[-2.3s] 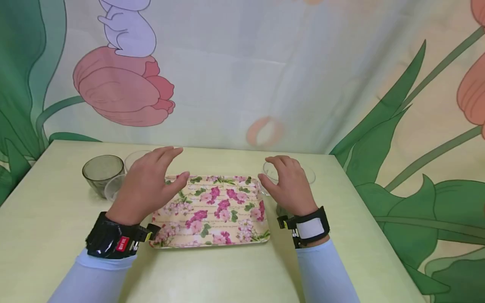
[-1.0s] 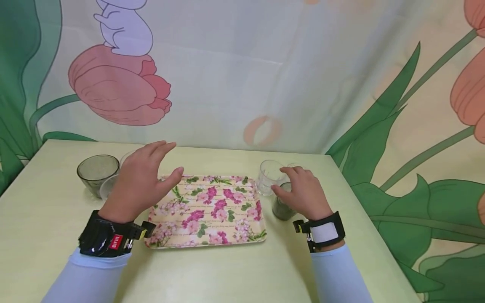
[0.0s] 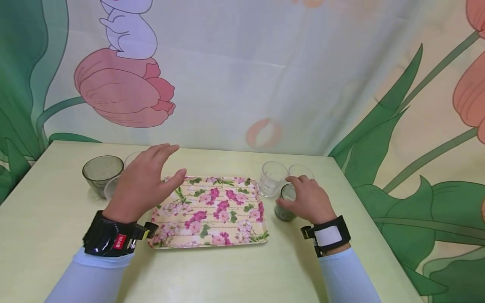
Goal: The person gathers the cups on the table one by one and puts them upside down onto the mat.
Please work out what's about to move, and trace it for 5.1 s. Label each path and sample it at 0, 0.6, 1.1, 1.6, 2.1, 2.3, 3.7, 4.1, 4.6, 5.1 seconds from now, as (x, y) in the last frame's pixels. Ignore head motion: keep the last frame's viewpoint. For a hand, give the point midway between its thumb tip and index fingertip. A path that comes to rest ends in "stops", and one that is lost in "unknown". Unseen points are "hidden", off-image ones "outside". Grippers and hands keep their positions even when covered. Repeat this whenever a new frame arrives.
small smoky gray glass: (286, 204) (286, 205) (285, 207) (283, 206) (281, 202) (279, 199) (264, 188) (260, 186) (256, 175) (250, 173)
right hand: (273, 186) (272, 189) (271, 191) (270, 192) (270, 188) (268, 186) (258, 173) (254, 173) (251, 169) (248, 167)

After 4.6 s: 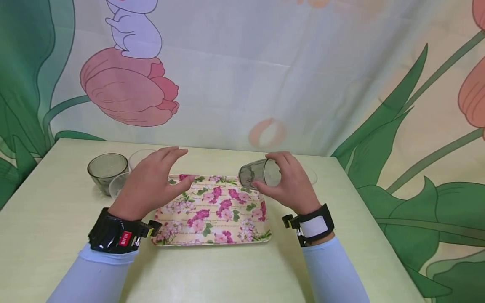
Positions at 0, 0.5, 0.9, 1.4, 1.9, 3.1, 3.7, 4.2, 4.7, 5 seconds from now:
small smoky gray glass: (259, 174) (255, 172) (253, 171) (249, 172) (241, 172) (229, 177) (226, 180) (224, 181) stops
left hand: (191, 164) (191, 164) (191, 165) (193, 167) (194, 169) (202, 175) (209, 179) (213, 180) stops
right hand: (254, 169) (251, 167) (250, 165) (246, 166) (239, 167) (231, 172) (230, 174) stops

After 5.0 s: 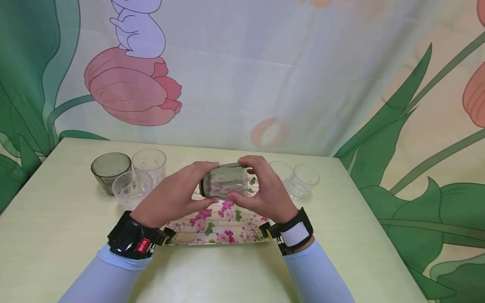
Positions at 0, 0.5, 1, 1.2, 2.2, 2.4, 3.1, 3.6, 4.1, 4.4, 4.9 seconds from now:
small smoky gray glass: (224, 181) (222, 181) (219, 177) (217, 176) (208, 180) (206, 178) (200, 175) (196, 175) (192, 179) stops
left hand: (215, 180) (213, 180) (209, 177) (208, 176) (207, 174) (206, 169) (204, 165) (200, 164) (198, 168) stops
right hand: (230, 175) (229, 175) (233, 172) (234, 171) (239, 168) stops

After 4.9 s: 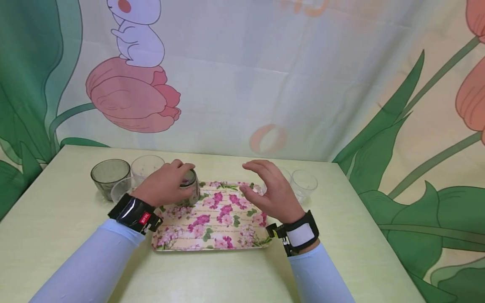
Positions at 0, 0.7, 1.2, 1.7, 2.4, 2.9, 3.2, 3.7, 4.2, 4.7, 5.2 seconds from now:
left hand: (194, 175) (194, 175) (197, 172) (205, 169) (209, 170) (209, 172) stops

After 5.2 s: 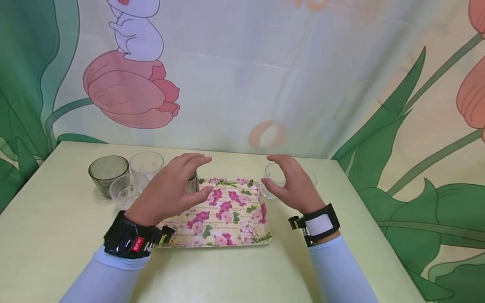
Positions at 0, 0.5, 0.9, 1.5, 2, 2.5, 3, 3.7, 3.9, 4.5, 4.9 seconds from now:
small clear glass: (309, 178) (309, 178) (309, 178) (309, 178) (309, 178) (309, 178) (309, 178) (309, 178) (309, 178) (309, 178) (298, 184)
right hand: (258, 167) (265, 165) (268, 166) (271, 167) (273, 167) (277, 169) (280, 169) stops

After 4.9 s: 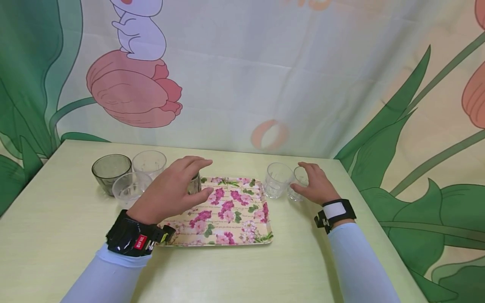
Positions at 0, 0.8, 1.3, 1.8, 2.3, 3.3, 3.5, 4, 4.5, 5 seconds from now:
small clear glass: (301, 183) (302, 183) (306, 186) (308, 185) (309, 180) (311, 171) (308, 170) (298, 170) (289, 171) (280, 173)
right hand: (284, 171) (286, 170) (292, 173) (293, 172) (295, 168) (297, 161) (295, 161) (287, 162) (278, 164) (271, 165)

